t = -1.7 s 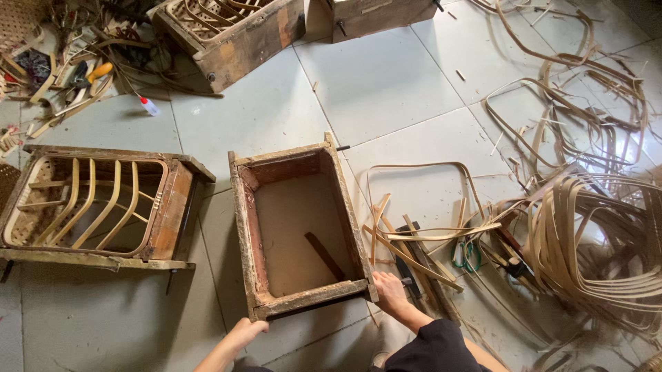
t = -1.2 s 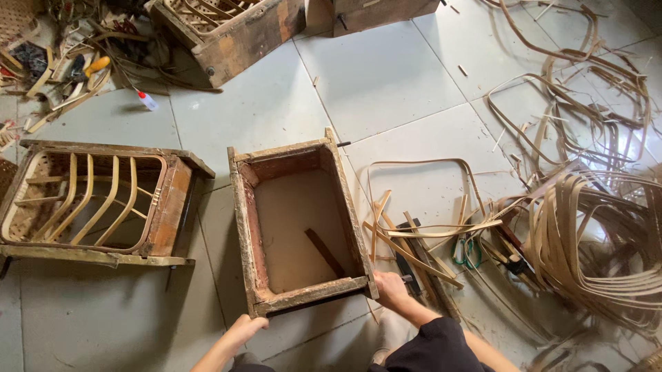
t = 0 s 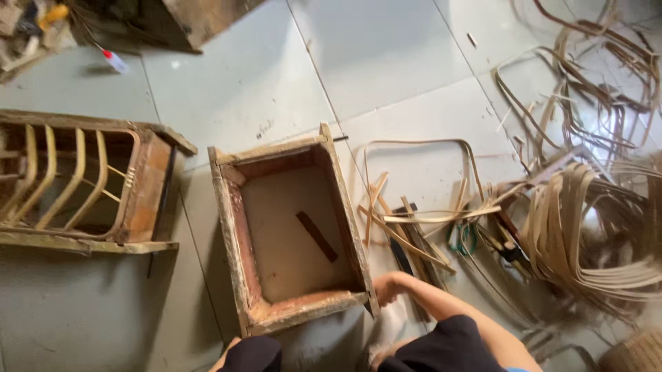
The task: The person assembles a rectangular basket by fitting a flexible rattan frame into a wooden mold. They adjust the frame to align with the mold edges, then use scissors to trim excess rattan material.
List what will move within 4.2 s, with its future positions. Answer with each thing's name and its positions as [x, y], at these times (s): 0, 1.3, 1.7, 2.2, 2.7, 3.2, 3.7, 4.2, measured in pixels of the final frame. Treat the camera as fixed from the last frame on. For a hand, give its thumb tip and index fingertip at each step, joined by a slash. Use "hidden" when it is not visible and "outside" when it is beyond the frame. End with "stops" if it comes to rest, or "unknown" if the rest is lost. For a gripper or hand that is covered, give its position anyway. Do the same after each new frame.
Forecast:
empty rectangular wooden mold: [293, 234] [293, 222] [293, 219] [289, 224] [289, 222] [287, 216] [292, 217] [295, 223]
left hand: [271, 349]/[258, 332] [221, 154]/[219, 166] [221, 154]/[223, 161] [227, 156]/[225, 161] [227, 154]/[228, 161] [229, 153]/[231, 161] [230, 149]/[232, 155] [234, 151]/[233, 159]
right hand: [378, 304]/[374, 300] [346, 134]/[341, 121] [334, 137]/[328, 132] [333, 139]/[333, 136] [331, 149]/[333, 147] [333, 143]/[334, 141] [333, 139]/[334, 138] [333, 139]/[332, 134]

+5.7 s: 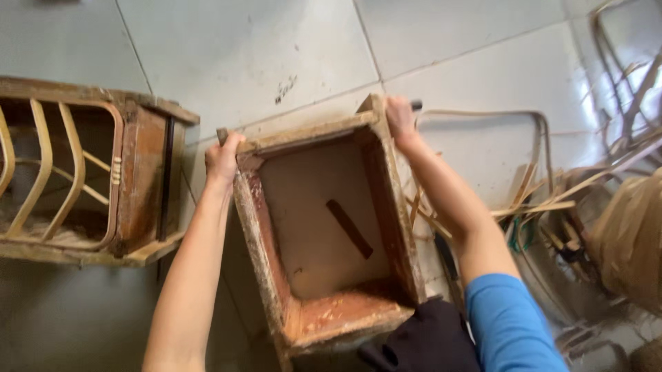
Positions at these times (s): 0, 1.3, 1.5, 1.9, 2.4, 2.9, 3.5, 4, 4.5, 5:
empty rectangular wooden mold: [323, 227] [327, 222] [326, 223] [321, 227] [319, 236] [318, 240] [303, 236] [293, 268] [287, 271] [302, 266]
black metal socket wrench: [413, 105] [414, 98] [418, 103] [446, 127] [465, 196] stops
left hand: [239, 136]/[241, 145] [246, 132]/[250, 137] [247, 135]/[243, 138] [224, 141]/[206, 137] [149, 229]/[149, 194] [226, 182]/[197, 152] [207, 225]/[196, 218] [208, 321]/[197, 325] [208, 318]/[199, 322] [244, 331]/[234, 337]
right hand: [373, 107]/[374, 101] [375, 110]/[373, 103] [372, 108]/[373, 103] [415, 115]/[416, 118] [422, 176]/[417, 162] [356, 364]/[340, 325] [377, 303]/[360, 299] [308, 279]/[301, 274] [399, 266]/[395, 242] [398, 281]/[403, 249]

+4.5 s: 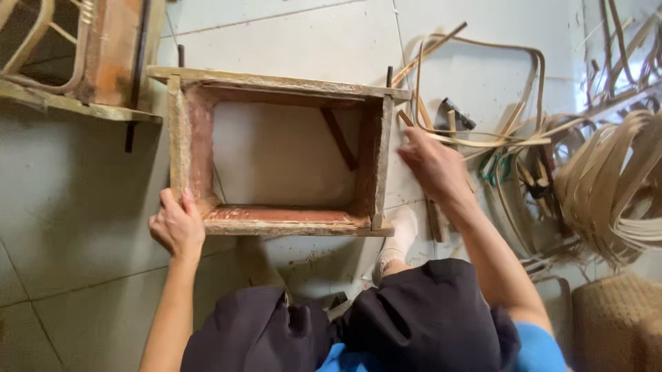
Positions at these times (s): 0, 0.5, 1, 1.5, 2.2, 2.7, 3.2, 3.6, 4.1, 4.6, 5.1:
empty rectangular wooden mold: [281, 153] [306, 138] [312, 155] stops
rattan hoop frame with bindings: hidden hidden hidden outside [81, 256] [266, 157] [333, 164] [327, 153] [318, 156] [318, 160] [320, 162]
rattan hoop frame with bindings: hidden hidden hidden outside [120, 221] [138, 241] stops
left hand: [187, 189]/[176, 193] [227, 206]/[215, 211] outside outside [158, 289]/[161, 283] [270, 260]/[274, 248] [282, 256]/[268, 239] [283, 252]/[262, 242] [283, 251]/[261, 246] stops
right hand: [402, 158]/[401, 136] [399, 172]/[411, 139] [375, 199]/[363, 182] [383, 190]/[375, 167] [389, 210]/[383, 186] [393, 186]/[396, 155] [432, 182]/[450, 159] [419, 168]/[439, 143] [416, 195]/[429, 157] [404, 217]/[407, 191] [415, 232]/[404, 210]

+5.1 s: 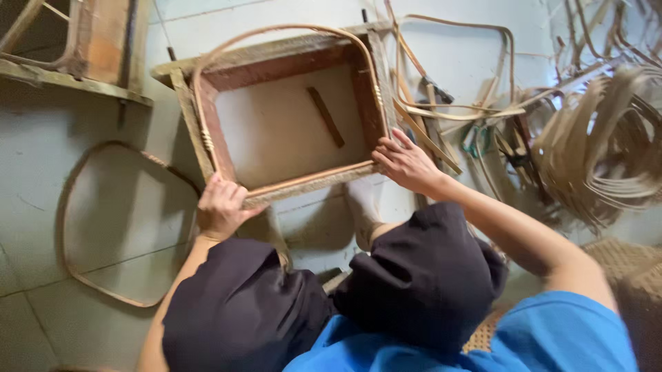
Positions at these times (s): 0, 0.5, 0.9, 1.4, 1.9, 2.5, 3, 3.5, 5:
flat dark brown strip: [326, 117] [326, 117] [326, 117] [326, 117] [326, 117] [326, 117] [312, 102] [288, 92] outside
rattan hoop frame with bindings: [290, 112] [289, 108] [289, 103] [289, 100] [275, 99] [272, 104] [273, 106] [270, 102] [289, 109]
left hand: [267, 203]/[241, 197] [263, 199]/[243, 186] [190, 91]/[175, 90] [192, 90]/[174, 93] [265, 60]/[260, 49] [270, 69]/[257, 64] [268, 66]/[257, 62] [265, 62]/[254, 57] [280, 74]/[270, 68]
right hand: [387, 175]/[374, 154] [274, 33]/[257, 18] [280, 37]/[259, 26] [275, 58]/[264, 50] [278, 54]/[267, 41] [371, 89]/[371, 51] [316, 126]/[313, 114] [312, 98]/[309, 94] outside

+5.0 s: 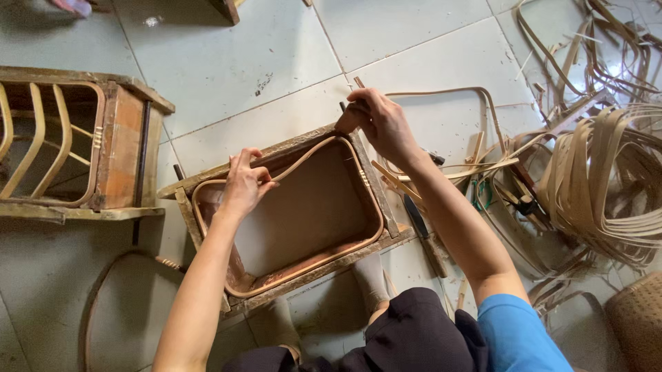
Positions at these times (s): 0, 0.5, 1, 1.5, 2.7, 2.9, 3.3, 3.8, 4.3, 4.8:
rattan hoop frame with bindings: [289, 215] [288, 215] [286, 214] [286, 216] [280, 212] [289, 205] [288, 216] [285, 216] [295, 213] [301, 208]
left hand: [276, 186]/[266, 183] [274, 185]/[265, 183] [274, 185]/[263, 183] [273, 182]/[262, 182] [268, 177]/[249, 155] [285, 170]/[256, 144] [293, 168]/[261, 154] [285, 166]/[264, 152] [197, 211]/[190, 208] [207, 211]/[199, 214]
right hand: [355, 110]/[353, 97] [345, 131]/[337, 115] [342, 135]/[343, 125] [337, 143]/[338, 113] [345, 275]/[328, 247] [292, 283]/[296, 270] [291, 283]/[297, 273] [290, 289]/[296, 278] [270, 169]/[261, 161] [272, 174]/[268, 172]

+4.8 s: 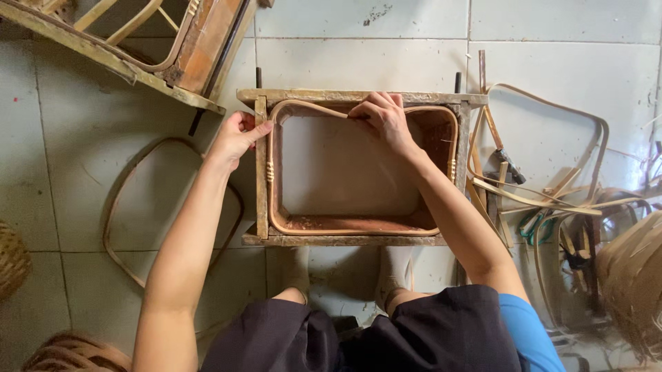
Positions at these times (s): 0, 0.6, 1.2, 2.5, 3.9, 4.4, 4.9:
rattan hoop frame with bindings: [363, 167] [360, 167] [350, 170] [349, 152] [351, 159] [351, 164] [348, 158]
left hand: [270, 125]/[259, 125] [315, 118]/[311, 91] [374, 130]/[354, 94] [354, 105]/[357, 96] [262, 215]/[265, 218] [259, 179]/[242, 172] [268, 175]/[246, 152]
right hand: [356, 121]/[353, 116] [357, 134]/[354, 119] [337, 236]/[344, 228] [498, 225]/[493, 222] [350, 229]/[348, 216] [341, 228]/[345, 223] [345, 226]/[350, 221]

